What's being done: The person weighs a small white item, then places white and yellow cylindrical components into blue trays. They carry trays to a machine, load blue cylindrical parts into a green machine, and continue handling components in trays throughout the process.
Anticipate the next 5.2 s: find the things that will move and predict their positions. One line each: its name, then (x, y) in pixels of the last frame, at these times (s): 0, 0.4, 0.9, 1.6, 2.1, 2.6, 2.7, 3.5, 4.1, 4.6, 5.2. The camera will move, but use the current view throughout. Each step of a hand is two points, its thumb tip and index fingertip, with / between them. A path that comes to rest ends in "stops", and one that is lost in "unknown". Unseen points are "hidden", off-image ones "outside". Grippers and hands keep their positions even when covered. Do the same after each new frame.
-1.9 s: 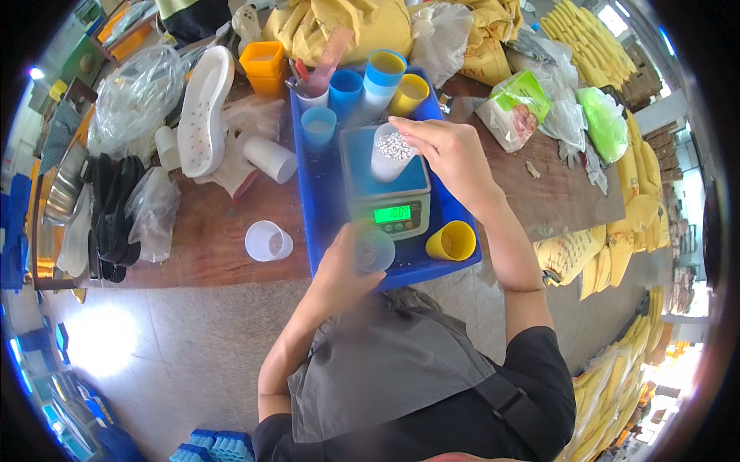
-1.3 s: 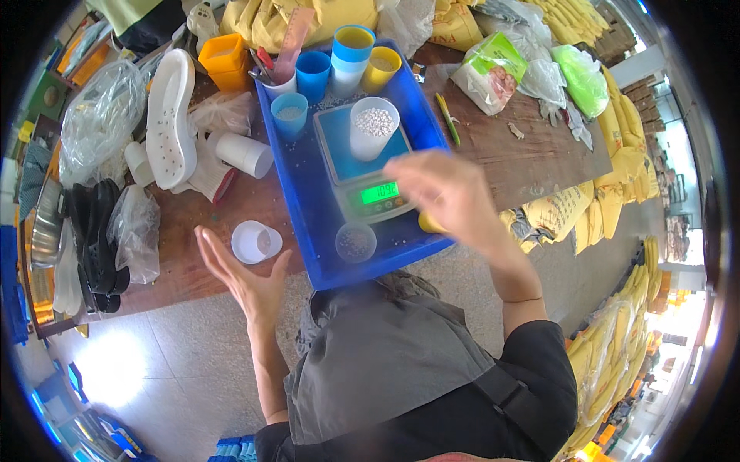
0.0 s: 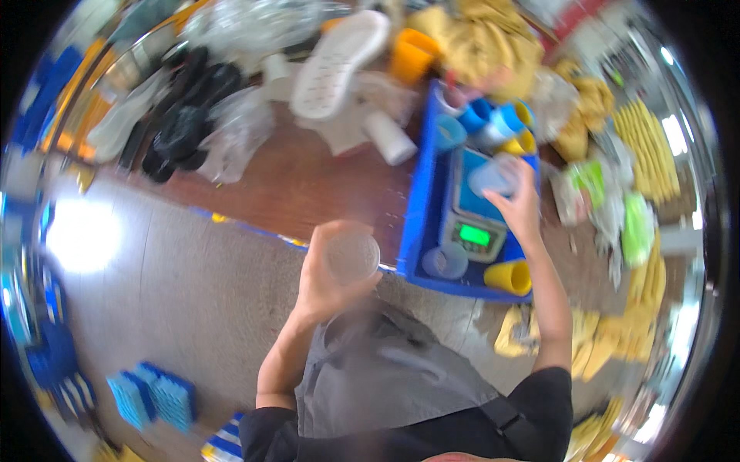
translucent weighing cup: (495, 177) (434, 178) hidden hidden hidden hidden hidden hidden hidden hidden hidden
white cup for pellets: (350, 258) (250, 309) (107, 278) (49, 218) (37, 202) (25, 215) (25, 212) (18, 217) (13, 236) (26, 257) hidden
left hand: (373, 272)/(350, 226) (268, 309)/(238, 293) (111, 282)/(96, 268) (48, 247)/(47, 251) (46, 240)/(45, 244) (63, 274)/(65, 275) (57, 265)/(59, 265) (38, 262)/(39, 261) (20, 260)/(21, 263) stops
right hand: (485, 190)/(511, 158) (375, 261)/(376, 258) (113, 275)/(107, 274) (49, 245)/(48, 245) (38, 201)/(37, 199) (25, 212)/(25, 211) (25, 210)/(25, 209) (18, 215)/(18, 214) (14, 234)/(14, 233) (25, 254)/(26, 254) (37, 262)/(37, 261)

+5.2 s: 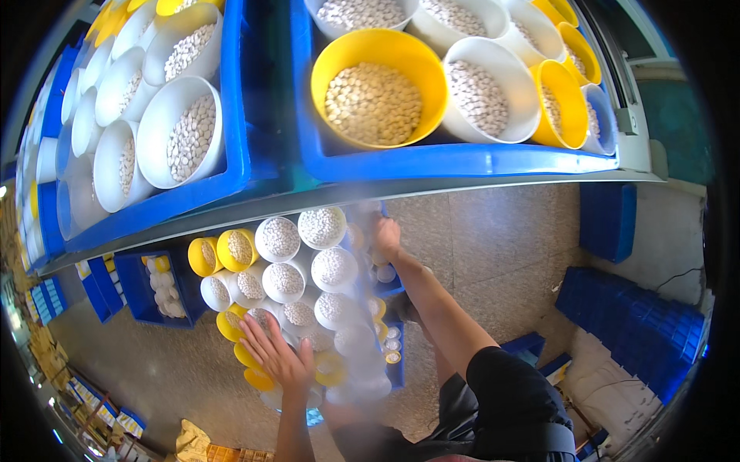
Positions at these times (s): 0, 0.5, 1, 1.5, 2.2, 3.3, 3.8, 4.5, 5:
blue tray of filled cups: (145, 115) (145, 115) (145, 115) (161, 90) (312, 334) (263, 354) stops
bunch of filled white and yellow cups: (462, 81) (462, 81) (462, 81) (462, 81) (462, 81) (462, 81) (459, 57) outside (299, 436)
left hand: (304, 338)/(265, 314) (312, 337)/(270, 314) (147, 224)/(173, 202) (109, 256)/(155, 250) (356, 433)/(352, 420) (285, 367)/(251, 308) (429, 46)/(425, 11) outside (264, 450)/(242, 427)
right hand: (375, 227)/(374, 229) (367, 218)/(369, 217) (427, 329)/(427, 316) (443, 218)/(438, 188) (397, 284)/(419, 278) (359, 363)/(353, 344) (500, 98)/(491, 23) outside (353, 456)/(333, 432)

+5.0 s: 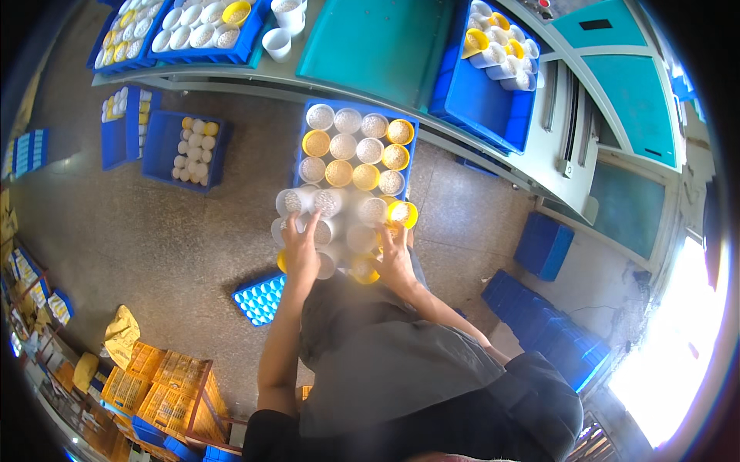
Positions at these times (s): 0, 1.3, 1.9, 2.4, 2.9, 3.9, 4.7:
bunch of filled white and yellow cups: (502, 46) (494, 44) (529, 66) (368, 142) (363, 148) (278, 215) hidden
blue plastic tray: (488, 79) (488, 79) (488, 79) (488, 79) (488, 79) (211, 94) (105, 349)
left hand: (308, 247)/(318, 212) (470, 43)/(486, 24) (511, 75)/(528, 54) (331, 159)/(349, 122) (335, 171)/(345, 119) (269, 326)/(271, 325) (211, 329)/(213, 325)
right hand: (368, 262)/(376, 224) (500, 62)/(507, 38) (538, 109)/(551, 77) (387, 166)/(385, 131) (375, 168)/(381, 137) (283, 213)/(297, 181) (100, 341)/(96, 332)

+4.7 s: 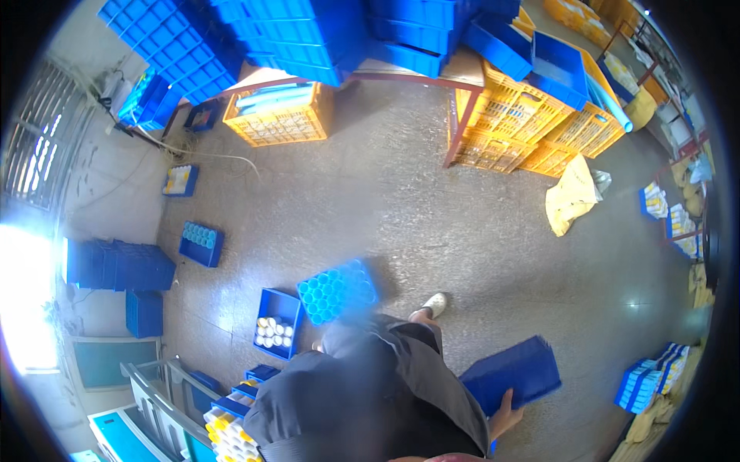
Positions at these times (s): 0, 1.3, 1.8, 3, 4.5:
blue plastic tray: (511, 377) (556, 20) (535, 21) stops
blue plastic tray: (499, 46) (499, 46) (499, 46) (577, 37) (575, 51)
blue plastic tray: (560, 69) (559, 68) (567, 75) (567, 75) (585, 87)
left hand: (366, 324)/(365, 324) (556, 113)/(556, 112) (561, 97)/(554, 85) (573, 64)/(563, 60) (526, 61)/(535, 69)
right hand: (512, 388)/(519, 386) (559, 34)/(557, 30) (553, 43)/(551, 30) (590, 69)/(591, 68) (566, 99)/(565, 90)

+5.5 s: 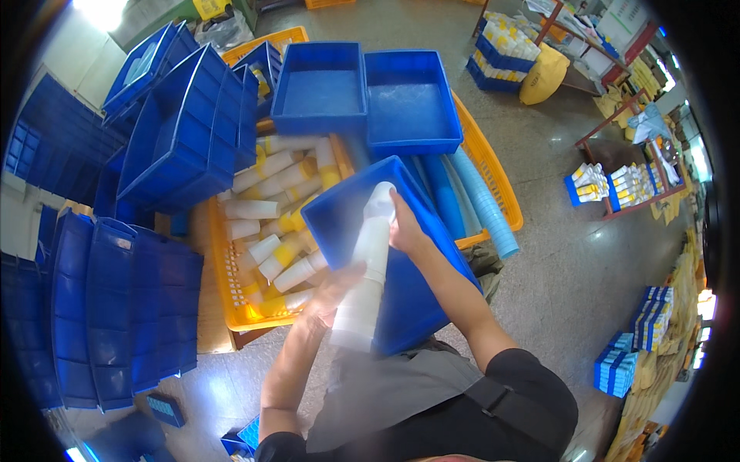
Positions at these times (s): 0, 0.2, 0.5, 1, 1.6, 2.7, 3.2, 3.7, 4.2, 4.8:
blue plastic tray: (391, 254) (391, 254) (391, 254) (391, 254) (391, 254) (391, 254) (406, 249) (416, 248) (391, 253) (391, 253)
stack of white cups: (363, 281) (357, 266) (352, 276) (352, 296) (363, 271) hidden hidden hidden hidden hidden
stack of white and yellow cups: hidden hidden hidden hidden hidden hidden hidden (298, 242) (281, 311) (378, 334)
white plastic cup: (380, 201) (388, 175) stops
translucent plastic cup: hidden hidden hidden (341, 242) (323, 217) stops
left hand: (357, 259)/(377, 265) (336, 244)/(372, 249) (323, 259)/(360, 259) (329, 286)/(365, 283) (353, 278)/(378, 277) (302, 253)/(298, 233) (296, 268)/(294, 240) (307, 255)/(295, 229) (280, 320)/(268, 281) (355, 318)/(388, 314)
right hand: (390, 190)/(367, 201) (368, 217)/(355, 230) (358, 215)/(338, 228) (351, 237)/(337, 253) (368, 249)/(356, 263) (412, 286)/(413, 271) (468, 240)/(470, 227) (473, 253)/(474, 246) (332, 266)/(335, 237) (401, 252)/(375, 269)

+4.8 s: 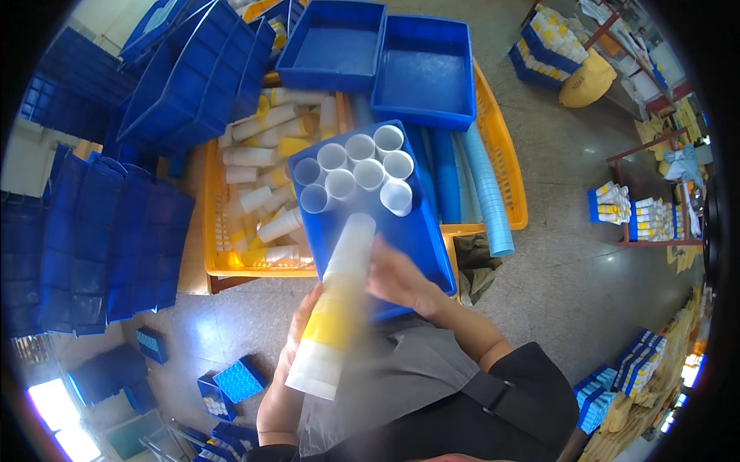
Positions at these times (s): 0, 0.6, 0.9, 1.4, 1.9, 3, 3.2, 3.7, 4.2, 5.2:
stack of white and yellow cups: (333, 306) (322, 317) (334, 315) (345, 313) (343, 313) hidden hidden hidden hidden hidden
white cup stack with yellow band: hidden hidden hidden hidden hidden (299, 220) (301, 218) (234, 273) (313, 388) (302, 377)
yellow plastic cup: hidden hidden hidden (352, 286) (354, 242) stops
left hand: (309, 284)/(348, 288) (298, 289)/(336, 293) (311, 297)/(348, 303) (321, 300)/(355, 305) (323, 317)/(355, 316) (309, 222)/(302, 202) (309, 225)/(299, 204) (272, 299)/(250, 268) (298, 368)/(325, 353) (281, 358)/(315, 350)
right hand: (376, 224)/(348, 237) (345, 247)/(325, 255) (351, 273)/(336, 277) (397, 243)/(372, 252) (349, 279)/(331, 290) (427, 314)/(428, 302) (420, 317)/(422, 305) (307, 306)/(300, 260) (330, 324)/(331, 291) (361, 282)/(346, 288)

